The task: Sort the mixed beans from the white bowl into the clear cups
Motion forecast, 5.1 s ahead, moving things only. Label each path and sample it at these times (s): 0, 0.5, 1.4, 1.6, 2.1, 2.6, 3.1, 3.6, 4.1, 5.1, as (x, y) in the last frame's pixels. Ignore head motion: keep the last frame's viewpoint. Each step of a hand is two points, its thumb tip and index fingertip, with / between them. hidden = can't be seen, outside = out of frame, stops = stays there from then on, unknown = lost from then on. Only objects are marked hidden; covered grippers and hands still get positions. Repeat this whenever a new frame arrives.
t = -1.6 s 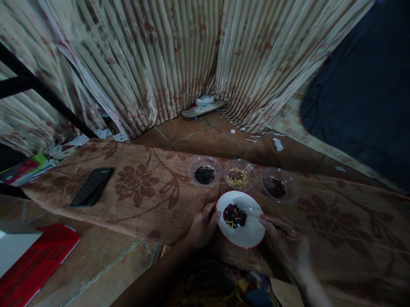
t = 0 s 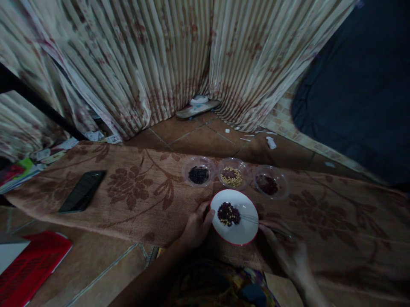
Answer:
right hand: (262, 227)/(260, 226) (260, 227)/(258, 225) (289, 211)/(288, 211) (305, 198)/(305, 200) (266, 223)/(263, 221) (259, 224)/(256, 221) (259, 223)/(258, 221) (279, 216)/(278, 216) (294, 207)/(295, 207) (258, 222)/(255, 220)

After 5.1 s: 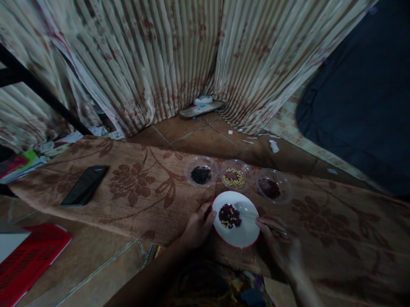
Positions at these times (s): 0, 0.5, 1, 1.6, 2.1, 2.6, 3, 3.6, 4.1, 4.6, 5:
right hand: (259, 225)/(257, 223) (270, 223)/(267, 221) (298, 211)/(298, 210) (262, 225)/(260, 223) (260, 226)/(259, 223) (260, 225)/(258, 224) (259, 226)/(257, 224) (260, 226)/(258, 224) (259, 226)/(257, 225) (292, 213)/(292, 213) (296, 212)/(297, 211)

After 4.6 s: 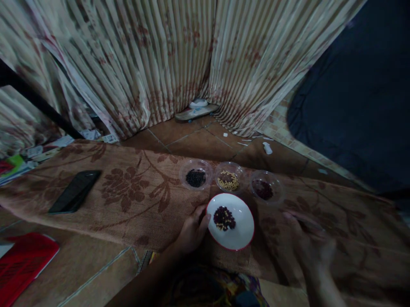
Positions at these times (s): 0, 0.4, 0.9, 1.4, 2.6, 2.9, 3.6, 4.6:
right hand: (284, 214)/(284, 214) (288, 212)/(289, 212) (257, 228)/(254, 226) (256, 229)/(253, 227) (293, 212)/(294, 212) (302, 203)/(303, 203) (252, 227)/(250, 223) (253, 231)/(250, 228)

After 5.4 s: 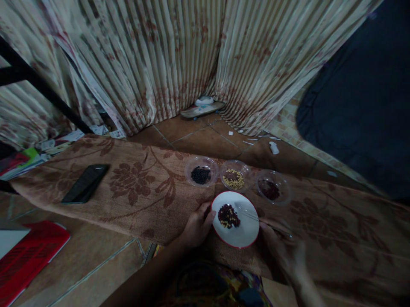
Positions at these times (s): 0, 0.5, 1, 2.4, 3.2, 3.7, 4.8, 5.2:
right hand: (262, 226)/(259, 223) (258, 227)/(256, 224) (257, 227)/(254, 224) (278, 220)/(275, 219) (266, 229)/(264, 226) (262, 229)/(259, 228) stops

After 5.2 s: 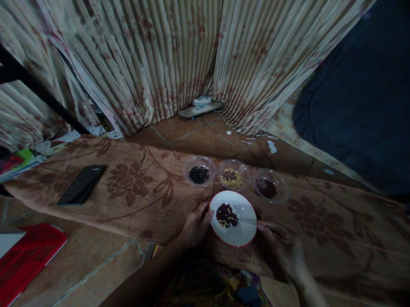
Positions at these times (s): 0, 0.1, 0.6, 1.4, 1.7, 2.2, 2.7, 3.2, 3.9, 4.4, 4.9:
right hand: (261, 226)/(257, 225) (261, 226)/(257, 225) (266, 225)/(263, 224) (275, 221)/(274, 219) (261, 228)/(258, 225) (261, 226)/(259, 223) (262, 226)/(262, 224) (307, 199)/(309, 200) (261, 230)/(260, 227) stops

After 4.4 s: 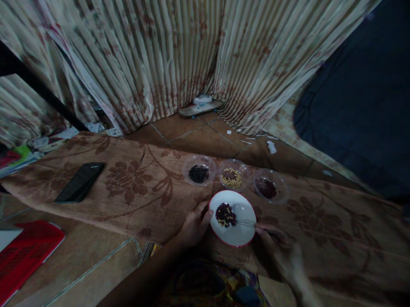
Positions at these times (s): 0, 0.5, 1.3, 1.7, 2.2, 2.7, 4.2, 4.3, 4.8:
right hand: (259, 230)/(257, 228) (259, 229)/(257, 229) (304, 201)/(304, 203) (260, 230)/(258, 228) (257, 231)/(256, 230) (262, 231)/(261, 229) (258, 222)/(256, 220) stops

